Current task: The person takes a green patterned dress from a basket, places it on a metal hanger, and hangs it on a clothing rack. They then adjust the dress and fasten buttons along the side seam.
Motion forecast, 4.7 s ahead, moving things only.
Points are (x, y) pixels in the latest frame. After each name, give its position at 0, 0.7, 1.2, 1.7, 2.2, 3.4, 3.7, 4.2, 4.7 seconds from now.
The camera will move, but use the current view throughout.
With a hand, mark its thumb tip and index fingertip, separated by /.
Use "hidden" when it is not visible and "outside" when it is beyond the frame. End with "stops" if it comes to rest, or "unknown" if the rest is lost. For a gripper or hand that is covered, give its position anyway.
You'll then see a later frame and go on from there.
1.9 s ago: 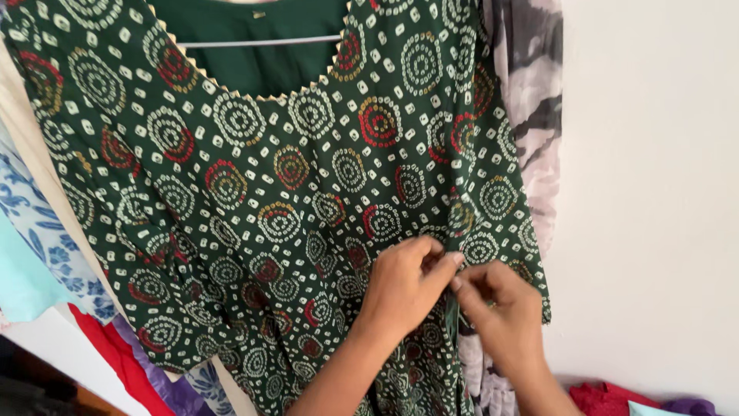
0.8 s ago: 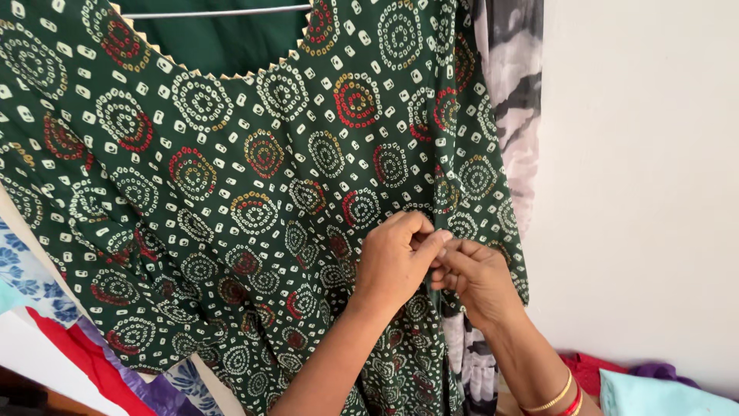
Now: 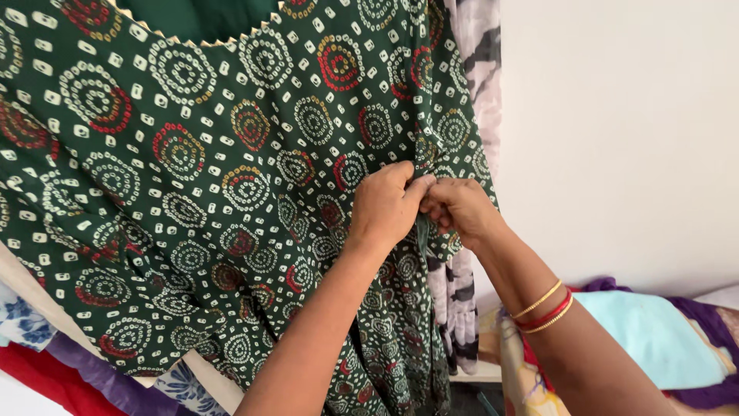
green patterned dress: (277, 214) (284, 216) (269, 221) (276, 224) (280, 225) (279, 227) (280, 229) (263, 224) (270, 220)
left hand: (431, 176)/(406, 188) (387, 252)/(384, 255) (321, 276)/(326, 281) (378, 286)/(365, 289) (392, 287)/(378, 293) (395, 291)/(380, 297) (393, 275)/(377, 272) (405, 178)/(384, 184) (408, 178)/(387, 187)
right hand: (432, 195)/(428, 206) (412, 234)/(397, 234) (394, 258)/(384, 244) (398, 265)/(400, 252) (398, 235)/(402, 225) (389, 237)/(389, 230) (395, 233)/(397, 225) (409, 222)/(411, 212) (412, 220)/(416, 211)

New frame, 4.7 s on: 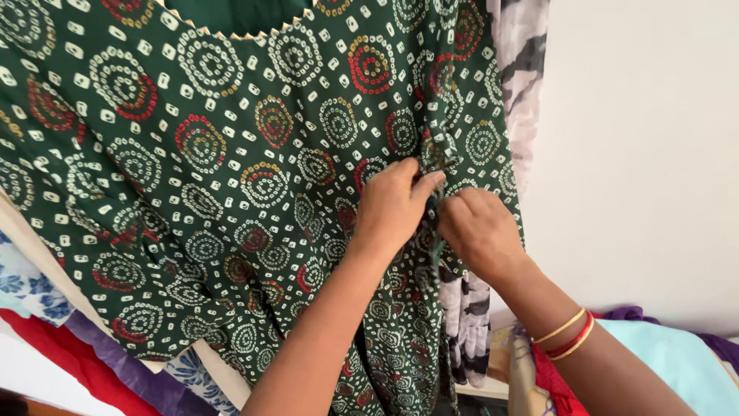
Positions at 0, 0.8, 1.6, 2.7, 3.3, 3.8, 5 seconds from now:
green patterned dress: (296, 210) (296, 226) (297, 218) (282, 225) (280, 233) (278, 232) (268, 233)
left hand: (440, 176)/(416, 183) (420, 233)/(412, 231) (430, 183)/(428, 193) (390, 237)/(391, 213) (394, 218)/(396, 209) (397, 224)/(395, 215) (396, 220)/(394, 219)
right hand: (440, 219)/(445, 210) (433, 220)/(433, 210) (442, 226)/(448, 209) (425, 228)/(418, 205) (427, 196)/(421, 210) (423, 200)/(418, 211) (419, 213)/(411, 212)

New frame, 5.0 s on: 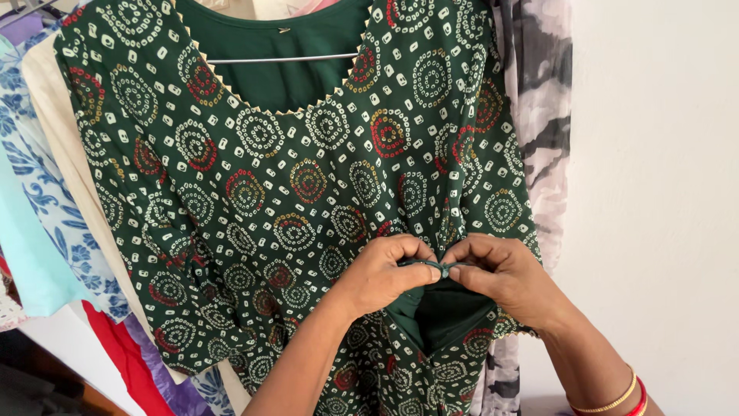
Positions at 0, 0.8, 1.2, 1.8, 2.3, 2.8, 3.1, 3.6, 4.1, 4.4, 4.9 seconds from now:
left hand: (433, 274)/(432, 274) (439, 288)/(431, 275) (429, 304)/(426, 291) (424, 301)/(423, 289) (431, 308)/(420, 290) (438, 309)/(429, 305) (440, 295)/(436, 273) (460, 248)/(442, 250) (455, 265)/(450, 262) (444, 295)/(440, 294) (448, 298)/(442, 293)
right hand: (456, 273)/(448, 271) (463, 285)/(460, 281) (449, 322)/(457, 300) (442, 299)/(441, 284) (444, 295)/(446, 287) (446, 288)/(449, 276) (453, 287)/(456, 277) (457, 303)/(457, 290) (466, 295)/(466, 287) (454, 296)/(455, 284) (457, 288)/(459, 275)

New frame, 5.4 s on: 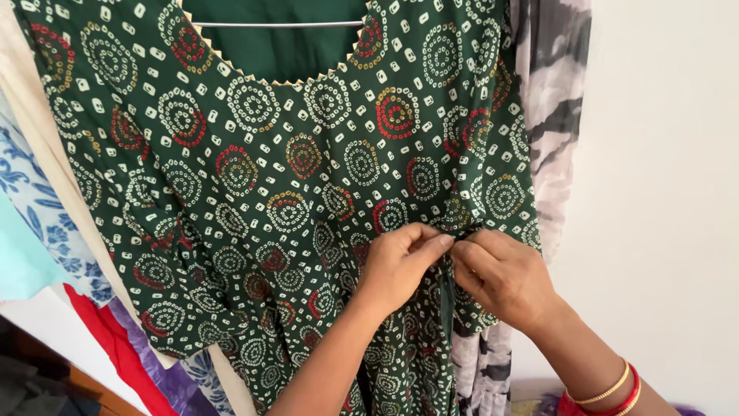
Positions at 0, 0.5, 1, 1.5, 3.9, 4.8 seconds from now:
green patterned dress: (314, 237) (314, 236) (307, 237) (310, 240) (331, 208) (395, 214)
left hand: (445, 241)/(442, 244) (448, 223)/(441, 230) (437, 225)/(434, 232) (436, 275)/(440, 267) unknown
right hand: (454, 261)/(455, 250) (451, 278)/(452, 264) (444, 273)/(452, 266) (449, 283)/(458, 263) outside (328, 408)/(332, 382)

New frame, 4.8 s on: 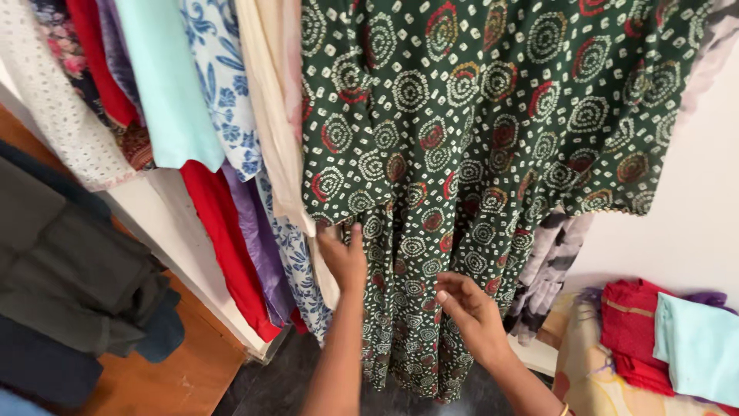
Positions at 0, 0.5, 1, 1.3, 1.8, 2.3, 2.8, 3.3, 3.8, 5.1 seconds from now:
green patterned dress: (468, 144) (464, 142) (496, 141) (485, 136) (484, 135) (480, 129) (465, 136) (460, 140) (470, 141) (473, 133)
left hand: (360, 228)/(334, 225) (372, 240)/(357, 234) (452, 298)/(440, 303) (420, 286)/(415, 288) (410, 297)/(395, 287) (403, 283)/(392, 254) (428, 287)/(432, 280) (425, 280)/(429, 271) (427, 274)/(422, 255) (430, 195)/(410, 194)
right hand: (443, 295)/(439, 277) (417, 264)/(419, 244) (453, 269)/(450, 267) (476, 263)/(469, 268) (470, 259)/(469, 257) (449, 295)/(452, 268) (399, 317)/(411, 302) (401, 303)/(413, 295) (451, 267)/(446, 262) (458, 272)/(443, 282)

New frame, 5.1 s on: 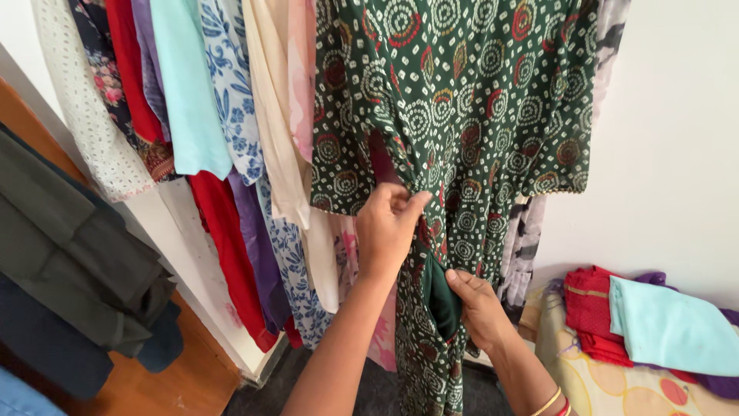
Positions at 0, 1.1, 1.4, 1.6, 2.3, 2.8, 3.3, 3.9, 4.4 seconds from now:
green patterned dress: (460, 156) (460, 159) (468, 161) (469, 162) (475, 166) (463, 169) (463, 169) (429, 165) (414, 158)
left hand: (421, 198)/(404, 199) (414, 236)/(415, 234) (420, 220)/(423, 220) (395, 223)/(396, 227) (390, 277)/(382, 279) (397, 155)/(387, 167) (370, 185)/(373, 179) (328, 194)/(321, 197) (500, 371)/(499, 364)
right hand: (451, 273)/(438, 284) (449, 275)/(438, 285) (444, 277)/(435, 289) (445, 275)/(433, 286) (448, 273)/(434, 279) (441, 280)/(432, 293) (421, 306)/(416, 299) (468, 332)/(461, 324) (610, 400)/(599, 388)

